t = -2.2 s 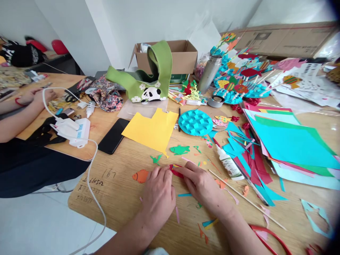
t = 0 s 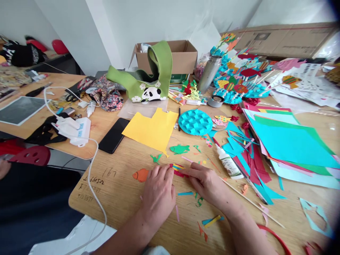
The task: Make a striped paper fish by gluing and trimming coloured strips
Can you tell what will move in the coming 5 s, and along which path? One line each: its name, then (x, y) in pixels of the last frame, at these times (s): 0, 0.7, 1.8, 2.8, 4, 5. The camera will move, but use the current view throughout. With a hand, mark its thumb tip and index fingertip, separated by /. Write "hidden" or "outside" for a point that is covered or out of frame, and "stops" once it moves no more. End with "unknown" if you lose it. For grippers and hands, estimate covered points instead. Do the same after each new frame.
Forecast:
left hand: (167, 183)/(175, 169) (169, 178)/(175, 170) (176, 190)/(181, 178) (175, 190)/(181, 179) (175, 189)/(182, 179) (165, 181)/(170, 171)
right hand: (190, 174)/(177, 173) (187, 169)/(187, 172) (187, 171)/(188, 172) (186, 170)/(188, 173) (192, 170)/(189, 173) (208, 202)/(204, 204)

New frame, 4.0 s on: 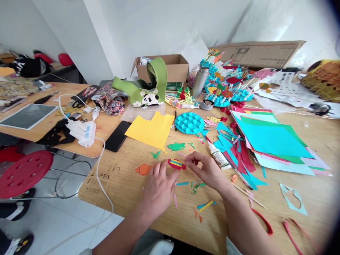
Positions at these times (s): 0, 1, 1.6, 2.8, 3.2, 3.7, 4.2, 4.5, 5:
short blue paper strip: (182, 183) (182, 183) (182, 183) (182, 183) (184, 163) (182, 165) (181, 167) (179, 166) (178, 167)
left hand: (173, 180)/(179, 171) (164, 172)/(169, 164) (164, 174)/(170, 164) (166, 175)/(173, 167) (167, 175)/(175, 167) (165, 170)/(168, 165) (174, 165)/(176, 169) (173, 164)/(173, 167) (162, 175)/(172, 163)
right hand: (186, 161)/(185, 164) (200, 185)/(197, 187) (188, 182)/(187, 185) (188, 179)/(187, 184) (191, 165)/(190, 168) (190, 166)/(190, 170) (188, 166)/(188, 169) (184, 167)/(186, 171) (183, 168)/(185, 173)

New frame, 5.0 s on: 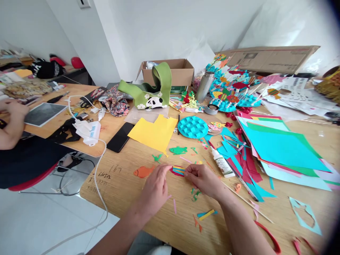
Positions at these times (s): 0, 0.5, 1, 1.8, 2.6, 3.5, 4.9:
left hand: (162, 178)/(173, 167) (163, 186)/(174, 169) (166, 188)/(176, 176) (165, 187)/(175, 171) stops

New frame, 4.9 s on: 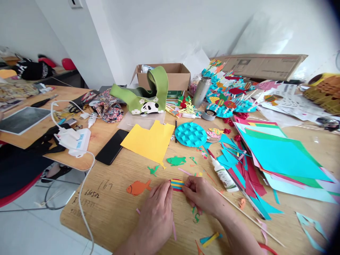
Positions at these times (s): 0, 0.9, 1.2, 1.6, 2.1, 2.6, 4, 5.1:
left hand: (163, 206)/(172, 186) (164, 205)/(173, 187) (164, 205)/(173, 186) (164, 205)/(172, 186) (164, 205)/(173, 187) (163, 206)/(172, 186) (163, 205)/(173, 186) (161, 197)/(174, 188)
right hand: (182, 190)/(186, 193) (179, 187)/(187, 188) (180, 187)/(186, 189) (180, 187)/(186, 188) (181, 186)/(187, 188) (182, 188)/(186, 189) (182, 182)/(187, 186) (194, 174)/(197, 181)

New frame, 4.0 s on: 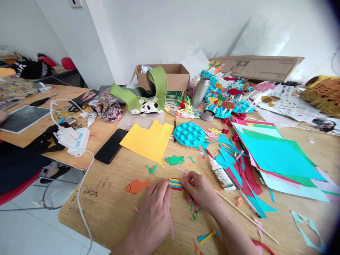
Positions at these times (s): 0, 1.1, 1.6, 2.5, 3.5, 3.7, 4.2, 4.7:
left hand: (161, 203)/(171, 185) (159, 196)/(172, 186) (160, 195)/(172, 187) (158, 193)/(166, 183) (154, 194)/(148, 212) (154, 194)/(148, 211) (158, 194)/(151, 210) (159, 197)/(154, 212)
right hand: (180, 181)/(185, 185) (192, 172)/(195, 180) (189, 180)/(189, 186) (191, 182)/(190, 184) (214, 236)/(213, 244) (217, 238)/(217, 250) (222, 241)/(217, 245) (221, 241)/(217, 252)

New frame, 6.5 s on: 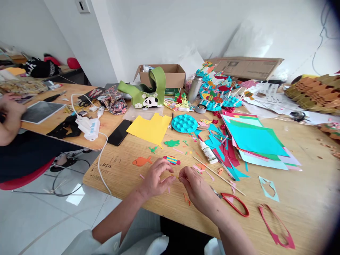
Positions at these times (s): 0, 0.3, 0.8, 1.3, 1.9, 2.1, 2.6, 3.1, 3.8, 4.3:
yellow paper strip: (176, 178) (175, 174) (174, 155) (171, 156) (171, 156) (171, 156) stops
left hand: (175, 177)/(174, 175) (171, 172)/(170, 175) (164, 154)/(165, 153) (168, 155)/(169, 150) (168, 154)/(167, 158) (167, 155)/(166, 158) (162, 154)/(165, 148) (159, 166)/(168, 153) (160, 171)/(169, 160) (160, 173)/(170, 164)
right hand: (183, 177)/(182, 181) (179, 175)/(178, 176) (183, 157)/(182, 160) (175, 157)/(174, 160) (174, 157)/(175, 162) (174, 157)/(175, 161) (174, 160)/(176, 163) stops

